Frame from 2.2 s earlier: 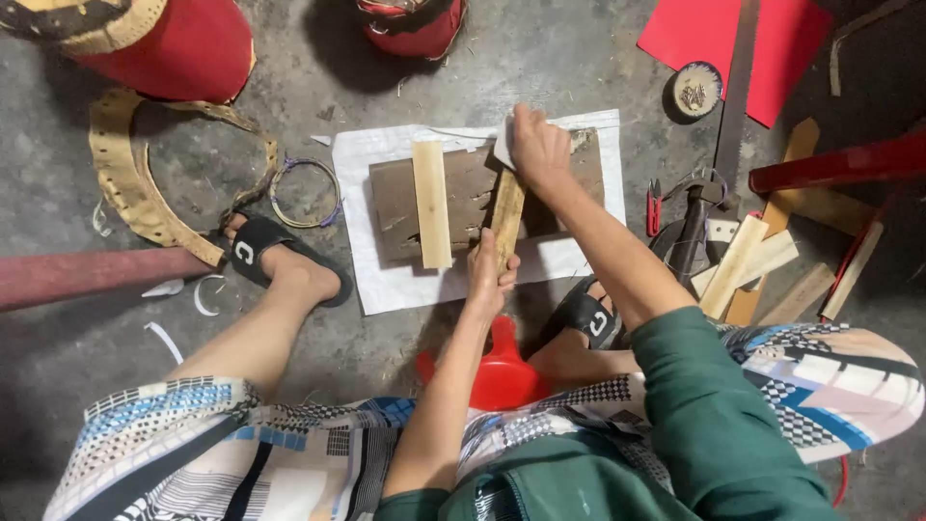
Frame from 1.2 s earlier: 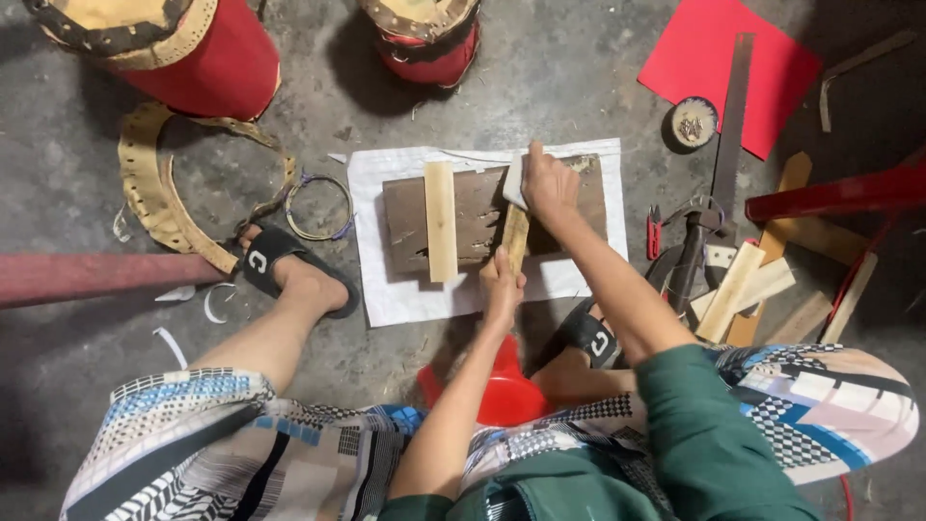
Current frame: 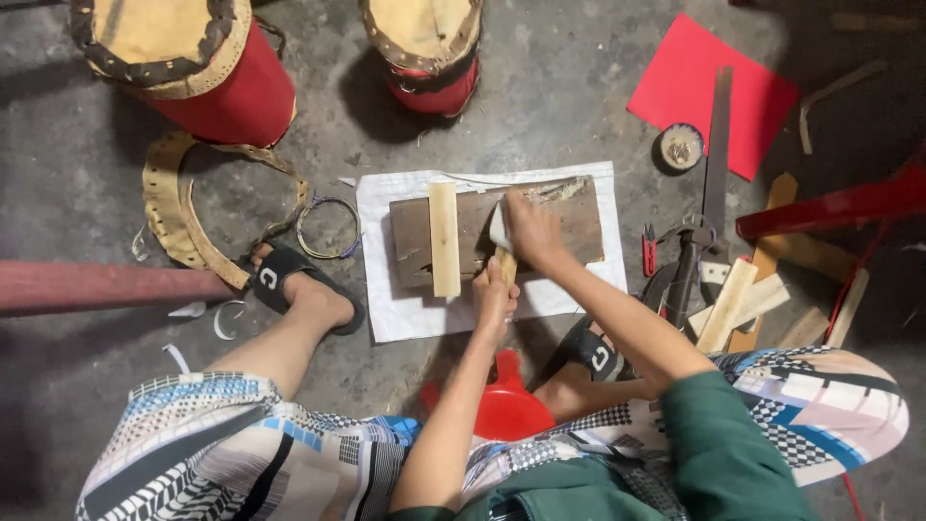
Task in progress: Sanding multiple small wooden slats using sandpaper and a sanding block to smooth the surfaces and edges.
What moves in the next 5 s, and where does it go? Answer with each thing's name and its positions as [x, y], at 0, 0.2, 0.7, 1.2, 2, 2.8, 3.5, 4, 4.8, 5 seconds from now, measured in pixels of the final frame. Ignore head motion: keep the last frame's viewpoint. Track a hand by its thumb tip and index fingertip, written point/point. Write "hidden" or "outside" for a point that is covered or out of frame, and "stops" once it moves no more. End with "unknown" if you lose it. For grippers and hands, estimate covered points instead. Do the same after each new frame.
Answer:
yellowish-brown wooden slat: [506, 253] [507, 245] [509, 242] [505, 253] [509, 242] [501, 258] [507, 235] [481, 177] [495, 182] [515, 172]
maroon sandpaper with white backing: [502, 224] [509, 211] [506, 202] [507, 224] [505, 206] [491, 227] [533, 206] [555, 238] [581, 249] [575, 256]
left hand: [490, 260]/[510, 275] [492, 260]/[511, 272] [492, 260]/[511, 269] [490, 258]/[509, 270] [492, 256]/[511, 268] [488, 257]/[509, 269] [490, 251]/[509, 267] [526, 221]/[505, 214] [531, 217]/[517, 204] [555, 233]/[537, 204]
right hand: [508, 209]/[513, 211] [517, 188]/[521, 188] [514, 185]/[521, 180] [511, 198]/[514, 202] [511, 183]/[517, 183] [491, 211]/[498, 210] [540, 180]/[549, 189] [552, 222]/[511, 232] [584, 261]/[590, 254] [578, 262]/[583, 248]

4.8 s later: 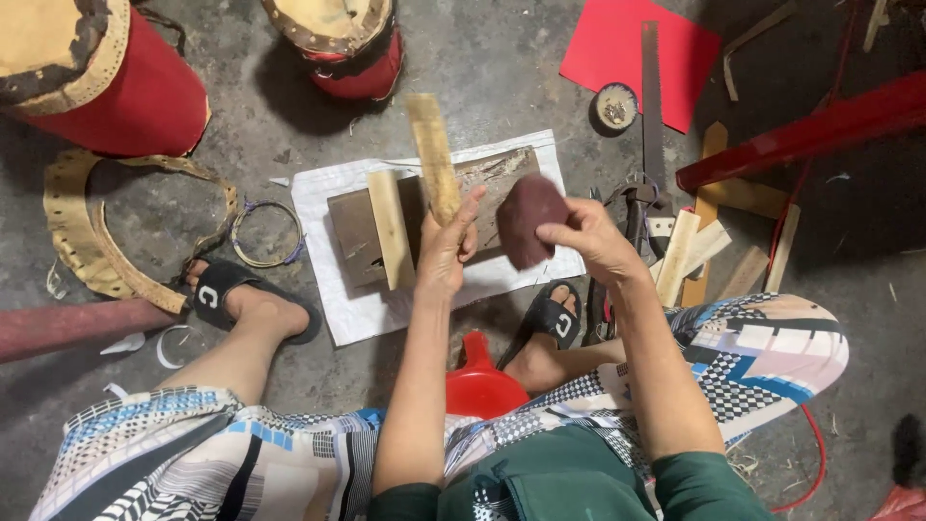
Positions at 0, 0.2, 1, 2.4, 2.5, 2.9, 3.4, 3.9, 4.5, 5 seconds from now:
yellowish-brown wooden slat: [435, 164] [454, 151] [467, 216] [466, 214] [462, 224] [458, 227] stops
maroon sandpaper with white backing: [530, 221] [524, 229] [475, 211] [472, 219] [477, 187] [474, 189] [481, 179] [458, 206] [460, 205] [457, 189]
left hand: [475, 195]/[462, 184] [501, 208]/[481, 182] [437, 223]/[467, 235] [438, 228]/[465, 239] [435, 229]/[465, 239] [431, 234]/[461, 245] [426, 234]/[453, 247] stops
right hand: [534, 234]/[539, 225] [528, 235]/[531, 220] [495, 218]/[470, 206] [478, 239]/[459, 212] [489, 203]/[471, 183] [490, 204]/[465, 179] [489, 193]/[473, 161] [468, 218]/[449, 194] [477, 215]/[455, 189] [466, 199]/[451, 170]

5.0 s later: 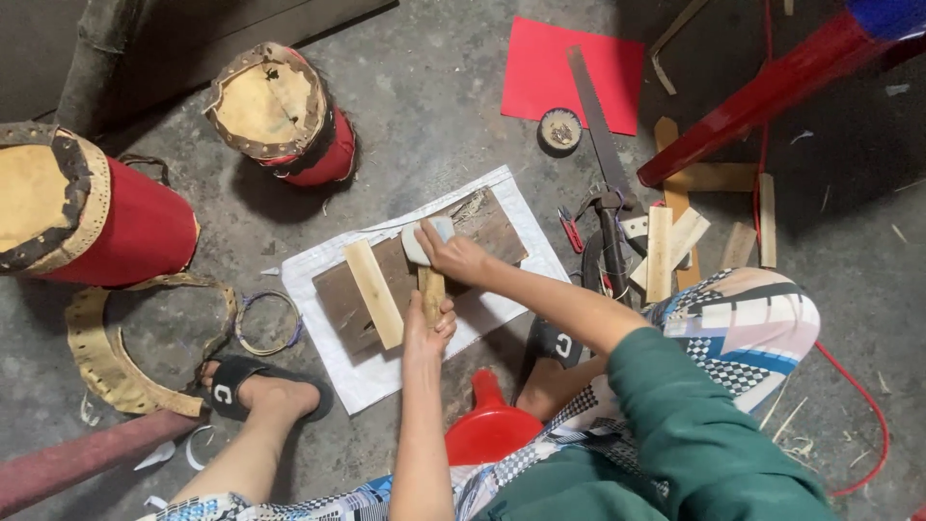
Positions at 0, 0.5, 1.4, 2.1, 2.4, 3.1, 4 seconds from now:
yellowish-brown wooden slat: [431, 276] [432, 273] [434, 254] [451, 261] [459, 264] [451, 266] [435, 260]
maroon sandpaper with white backing: [427, 240] [434, 232] [445, 258] [458, 220] [464, 187] [454, 195] [443, 243]
left hand: [409, 288]/[437, 297] [410, 286]/[436, 296] [402, 271]/[441, 284] [413, 272]/[458, 294] [423, 275]/[472, 287] [410, 276]/[463, 298] [395, 279]/[443, 296]
right hand: [437, 247]/[416, 225] [453, 236]/[426, 214] [475, 260]/[436, 248] [470, 238]/[444, 216] [481, 197]/[449, 175] [470, 201]/[443, 181] [459, 252]/[430, 236]

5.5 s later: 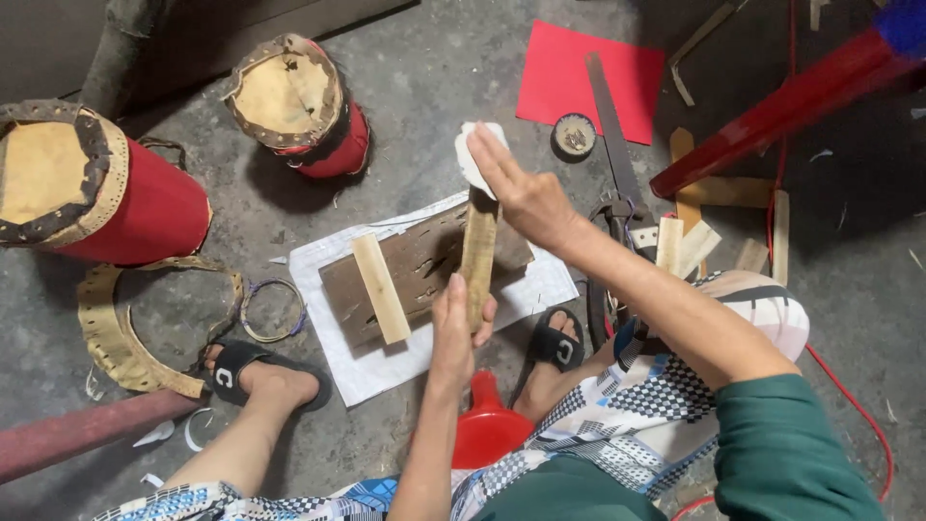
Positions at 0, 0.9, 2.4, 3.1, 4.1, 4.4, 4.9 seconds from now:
yellowish-brown wooden slat: [479, 249] [451, 237] [464, 230] [449, 236] [457, 236] [474, 247] [459, 232]
maroon sandpaper with white backing: [482, 158] [450, 230] [529, 101] [457, 202] [463, 212] [492, 155] [463, 208]
left hand: [452, 273]/[493, 272] [421, 269]/[465, 285] [438, 270]/[470, 253] [420, 266]/[458, 254] [422, 267]/[460, 251] [443, 271]/[481, 258] [427, 262]/[464, 246]
right hand: [505, 170]/[468, 136] [476, 239]/[429, 214] [551, 126]/[532, 77] [475, 197]/[444, 186] [475, 226]/[440, 214] [514, 161]/[472, 137] [478, 225]/[439, 213]

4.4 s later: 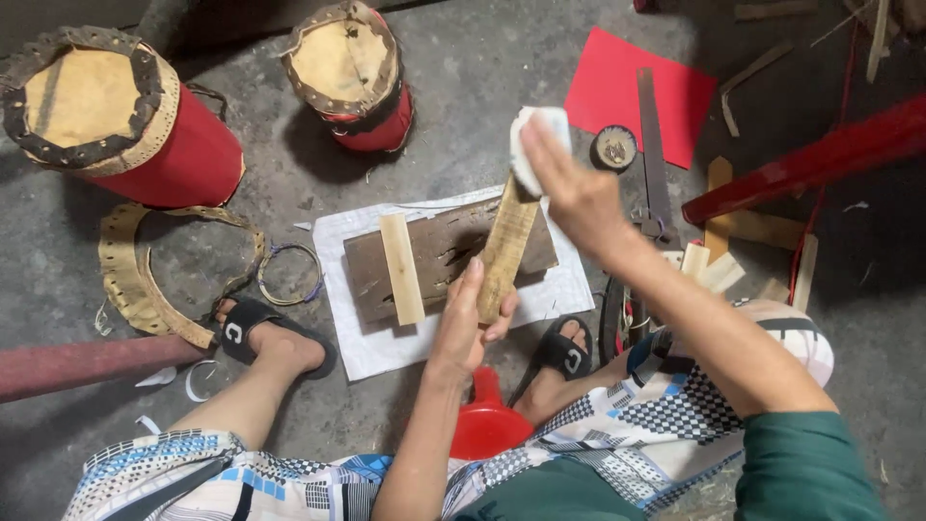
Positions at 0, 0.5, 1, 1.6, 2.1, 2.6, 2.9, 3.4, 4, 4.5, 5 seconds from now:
yellowish-brown wooden slat: [508, 239] [494, 223] [487, 221] [511, 229] [414, 201] [459, 239] [477, 241] [486, 245] [491, 262] [529, 266] [478, 201]
maroon sandpaper with white backing: [538, 149] [501, 199] [494, 211] [567, 118] [485, 249] [532, 221] [546, 209] [551, 189] [498, 229] [550, 163] [561, 192]
left hand: [474, 259]/[513, 251] [459, 248]/[496, 237] [453, 251]/[493, 241] [472, 259]/[510, 256] [467, 254]/[459, 233] [391, 239]/[399, 246] [429, 253]/[439, 271] [425, 255]/[425, 248] [440, 266]/[451, 254] [491, 287]/[517, 240] [502, 264]/[471, 212]
right hand: [559, 159]/[523, 128] [513, 218]/[477, 201] [483, 286]/[475, 205] [586, 131]/[570, 92] [495, 262]/[476, 252] [549, 229]/[529, 226] [560, 217]/[543, 211] [574, 198]/[559, 194] [518, 228]/[510, 239] [572, 176]/[555, 168] [567, 193]/[581, 207]

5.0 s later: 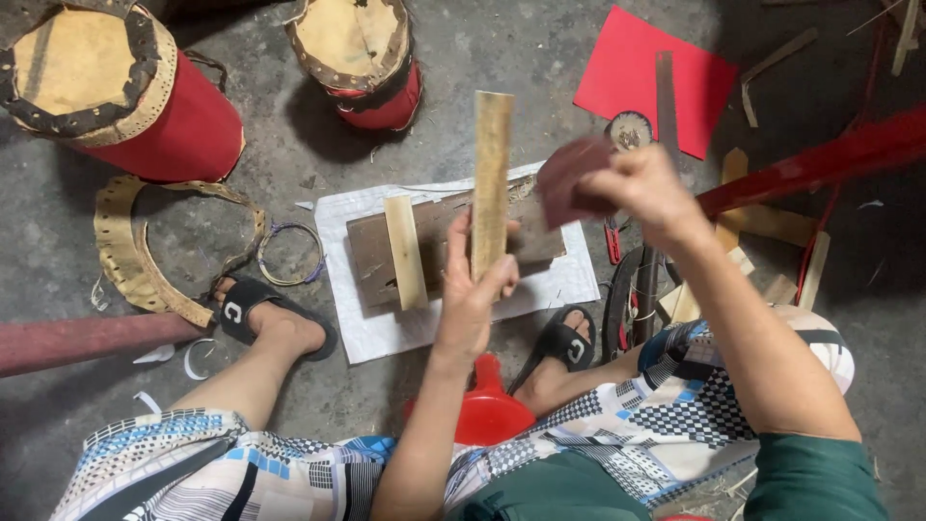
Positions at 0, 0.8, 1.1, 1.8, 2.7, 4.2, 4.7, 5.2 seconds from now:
yellowish-brown wooden slat: [491, 188] [460, 208] [463, 205] [500, 222] [498, 224] [512, 234] [505, 222] [506, 233]
maroon sandpaper with white backing: [576, 182] [509, 225] [511, 228] [525, 171] [487, 236] [527, 148] [489, 217] [514, 159]
left hand: [513, 254]/[482, 199] [486, 248]/[462, 217] [488, 250]/[467, 218] [469, 235]/[504, 225] [451, 235]/[508, 247] [465, 239]/[519, 234] [454, 234]/[515, 267] [466, 243]/[513, 234]
right hand: [582, 184]/[595, 198] [510, 284]/[498, 231] [518, 271]/[513, 226] [547, 165]/[539, 172] [508, 229]/[505, 233] [550, 144]/[544, 158] [509, 224]/[507, 229] [532, 160]/[528, 169]

